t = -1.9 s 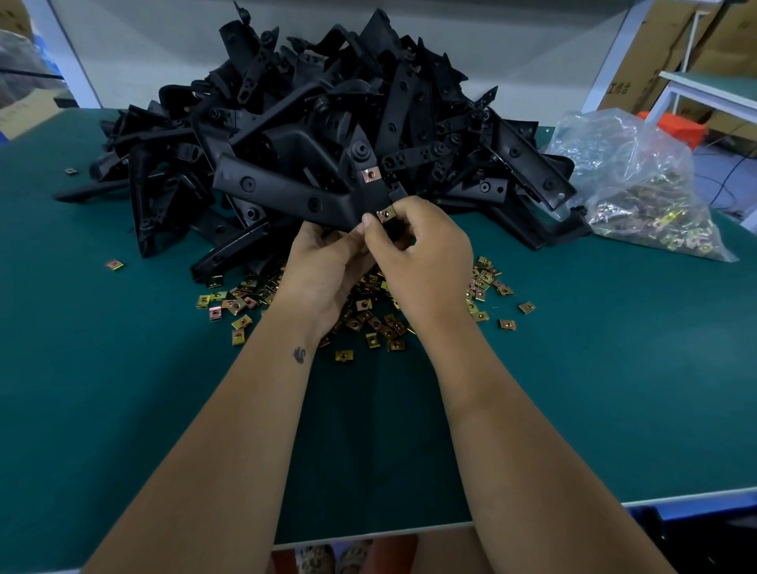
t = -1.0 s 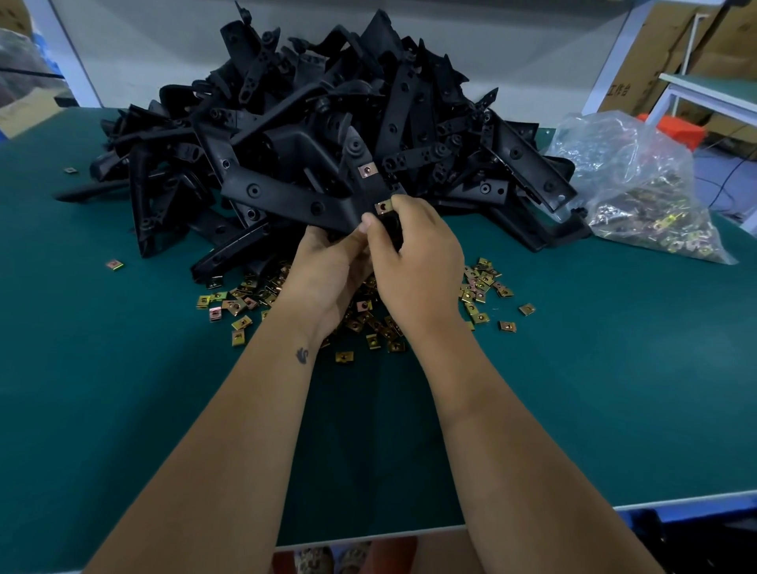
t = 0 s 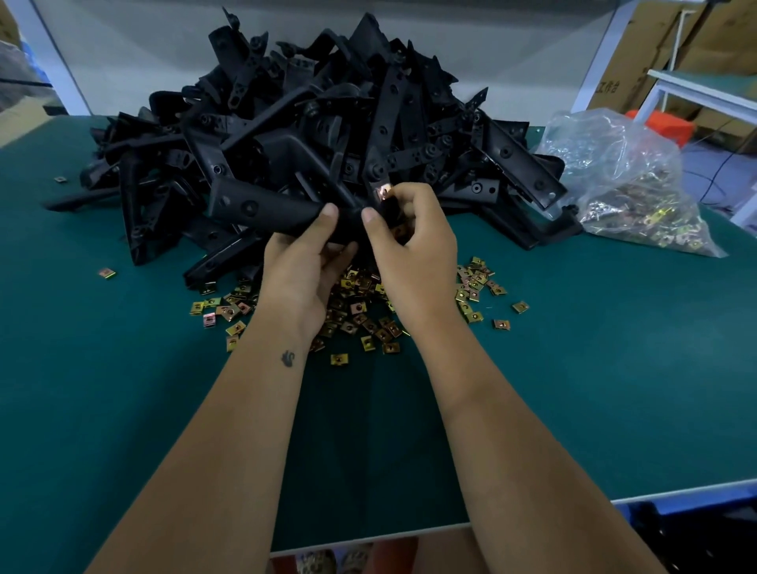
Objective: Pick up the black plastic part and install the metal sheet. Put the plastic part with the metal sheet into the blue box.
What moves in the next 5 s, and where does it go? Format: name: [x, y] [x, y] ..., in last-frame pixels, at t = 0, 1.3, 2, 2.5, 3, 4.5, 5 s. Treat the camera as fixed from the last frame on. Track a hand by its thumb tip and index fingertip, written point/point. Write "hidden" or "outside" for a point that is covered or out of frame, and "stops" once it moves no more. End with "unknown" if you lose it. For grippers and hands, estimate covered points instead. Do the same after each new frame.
black angled plastic part: [305, 215] outside hidden hidden hidden hidden hidden
black angled plastic part: [307, 188] [307, 188] [307, 188] [307, 188] [326, 199] [279, 177] [380, 213]
left hand: [333, 211]/[330, 207] outside outside [327, 238]/[348, 226] [320, 236]/[334, 203] [324, 203]/[327, 195] [344, 209]/[375, 214]
right hand: [365, 209]/[380, 199] outside outside [417, 210]/[412, 197] [334, 235]/[343, 202] [329, 237]/[344, 208] [409, 226]/[409, 173]

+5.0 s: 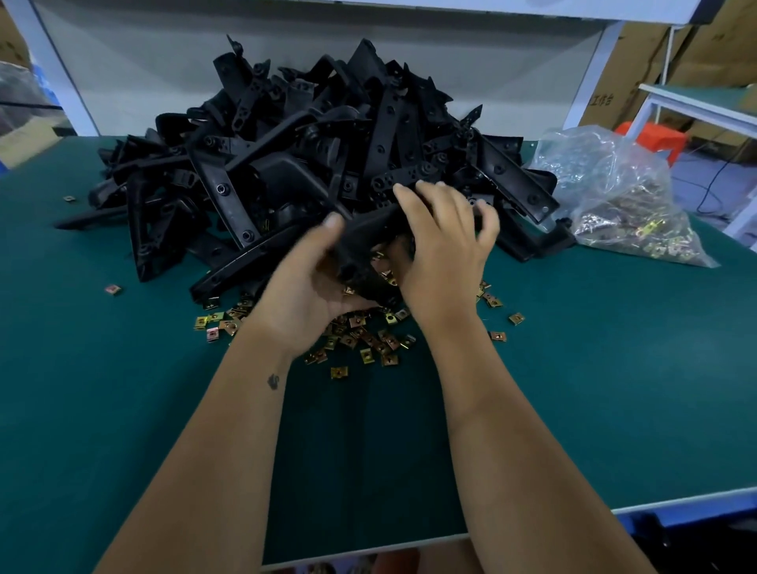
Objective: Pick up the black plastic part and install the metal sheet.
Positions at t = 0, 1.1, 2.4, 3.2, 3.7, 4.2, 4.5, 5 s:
black angled plastic part: [376, 231] [279, 233] [309, 222] [308, 223] [308, 218] [282, 220] stops
small brass metal clip: hidden hidden [383, 219] [373, 222] [368, 219] [332, 202] stops
left hand: [343, 227]/[372, 231] [323, 243]/[314, 201] [351, 233]/[340, 224] [356, 234]/[339, 221] [363, 236]/[345, 218] [328, 220]/[321, 228] stops
right hand: [406, 241]/[405, 191] [390, 271]/[389, 274] [380, 229]/[384, 217] [378, 229]/[377, 219] [371, 225]/[374, 219] [390, 267]/[385, 250] [381, 272]/[378, 265] [354, 284]/[361, 268]

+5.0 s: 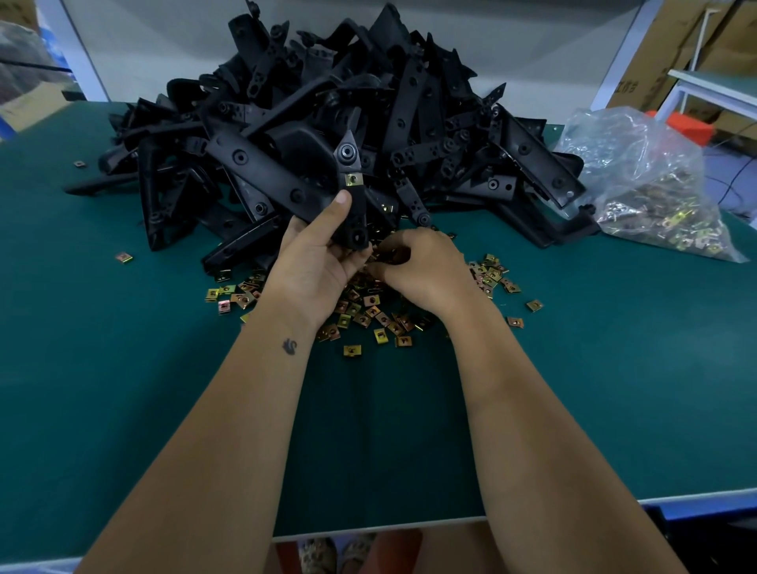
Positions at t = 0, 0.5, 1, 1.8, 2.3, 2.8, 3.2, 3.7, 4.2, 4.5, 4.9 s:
black angled plastic part: [302, 195] [300, 196] [311, 195] [312, 197] [305, 195] [310, 193] [314, 192] [321, 188] stops
small brass metal clip: [354, 179] [351, 179] [365, 183] [364, 181] [353, 175] [362, 175] [367, 177] [375, 171] [378, 175] [382, 184] [377, 180]
small brass metal clip: hidden hidden [404, 206] [401, 201] [383, 213] [376, 215] [379, 216] [387, 210] stops
left hand: [349, 196]/[339, 203] [347, 195]/[337, 202] [357, 200]/[348, 200] [357, 201]/[349, 201] [350, 206]/[353, 198] [359, 215]/[355, 198] [361, 215]/[353, 195] [372, 211]/[363, 189] [372, 215]/[361, 192] [374, 225]/[360, 196] [356, 216]/[350, 199]
right hand: [368, 263]/[375, 247] [394, 243]/[386, 229] [410, 205]/[401, 209] [401, 212]/[404, 201] [384, 219]/[383, 207] [377, 221]/[376, 210] [379, 220]/[379, 204] [384, 213]/[387, 191] [384, 216]/[390, 194] [379, 224]/[387, 200] [377, 202]/[381, 203]

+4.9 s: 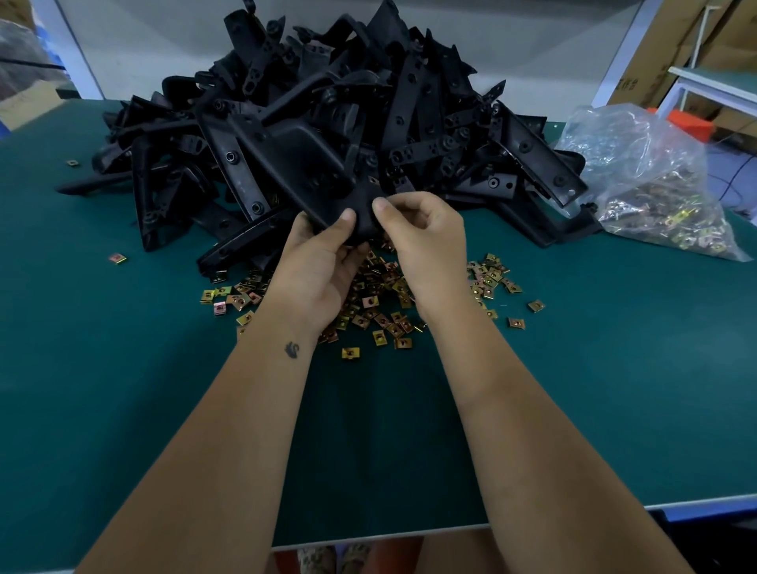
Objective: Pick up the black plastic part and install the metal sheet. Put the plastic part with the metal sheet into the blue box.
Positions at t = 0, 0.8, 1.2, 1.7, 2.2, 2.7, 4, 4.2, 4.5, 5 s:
black angled plastic part: [322, 189] [314, 211] [348, 220] [489, 237] outside hidden hidden hidden hidden hidden
black angled plastic part: [538, 156] [538, 156] [538, 156] [538, 156] [538, 156] [538, 156] [529, 152] [525, 149] [525, 148] [366, 155]
small brass metal clip: [375, 179] [365, 172] [400, 162] [541, 184] hidden hidden hidden hidden hidden hidden
small brass metal clip: [387, 210] [387, 206] [424, 188] [575, 206] hidden hidden hidden hidden hidden hidden
left hand: [355, 216]/[349, 199] [365, 222]/[371, 209] [359, 209]/[374, 214] [415, 207]/[420, 204] outside outside [366, 247]/[394, 246] [372, 253]/[399, 253] [371, 252]/[399, 253] [273, 162]/[328, 151]
right hand: [375, 201]/[380, 203] [371, 206]/[381, 212] [401, 186]/[417, 193] [523, 219]/[536, 210] outside outside [552, 186]/[567, 192] [541, 182]/[549, 177] [549, 176]/[544, 170] [468, 207]/[464, 192]

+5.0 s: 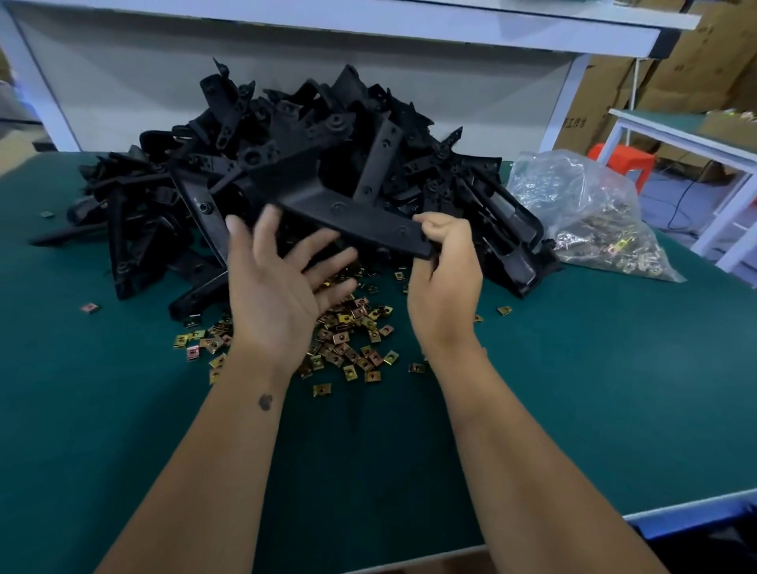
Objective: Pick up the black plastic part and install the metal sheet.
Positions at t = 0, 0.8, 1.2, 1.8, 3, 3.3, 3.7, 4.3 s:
black angled plastic part: [331, 204] [318, 246] [278, 242] [325, 264] [342, 320] stops
left hand: [243, 215]/[295, 202] [295, 240]/[289, 239] [242, 249]/[248, 238] [294, 247]/[300, 215] [351, 260]/[356, 252] [350, 261]/[355, 258] [351, 255]/[355, 256] [345, 260]/[354, 263]
right hand: [426, 247]/[421, 234] [399, 261]/[381, 238] [332, 315]/[334, 289] [356, 262]/[352, 269] [361, 257]/[356, 258] [363, 252]/[353, 258] [365, 247]/[356, 254] [363, 247]/[353, 265]

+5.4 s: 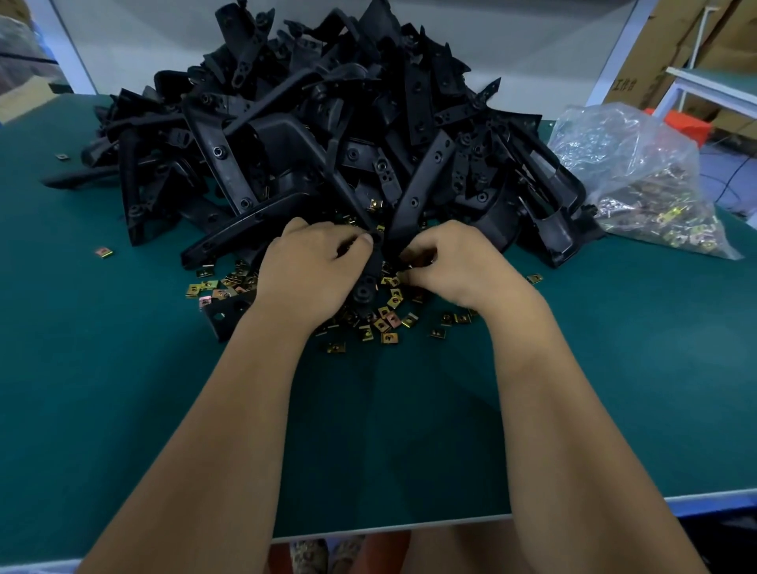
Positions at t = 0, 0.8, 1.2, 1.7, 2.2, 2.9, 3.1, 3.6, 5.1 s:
black angled plastic part: [358, 281] [351, 262] [357, 253] [358, 255] [362, 256] [369, 256] [371, 256] [379, 158] [287, 190]
small brass metal clip: hidden [396, 208] [379, 219] [372, 223] [376, 222] [373, 220] [372, 219] [447, 179] [341, 166]
left hand: [362, 230]/[368, 239] [337, 202]/[352, 208] [331, 217]/[363, 197] [332, 217]/[358, 195] [336, 217]/[360, 186] [349, 219]/[358, 179] [352, 213]/[355, 177] [377, 208]/[390, 234] [332, 203]/[328, 194]
right hand: [397, 276]/[396, 267] [403, 207]/[391, 202] [385, 220]/[377, 214] [375, 224]/[370, 222] [376, 225]/[374, 226] [368, 225]/[377, 236] [371, 219]/[377, 229] [445, 181]/[442, 189] [372, 233]/[368, 227]

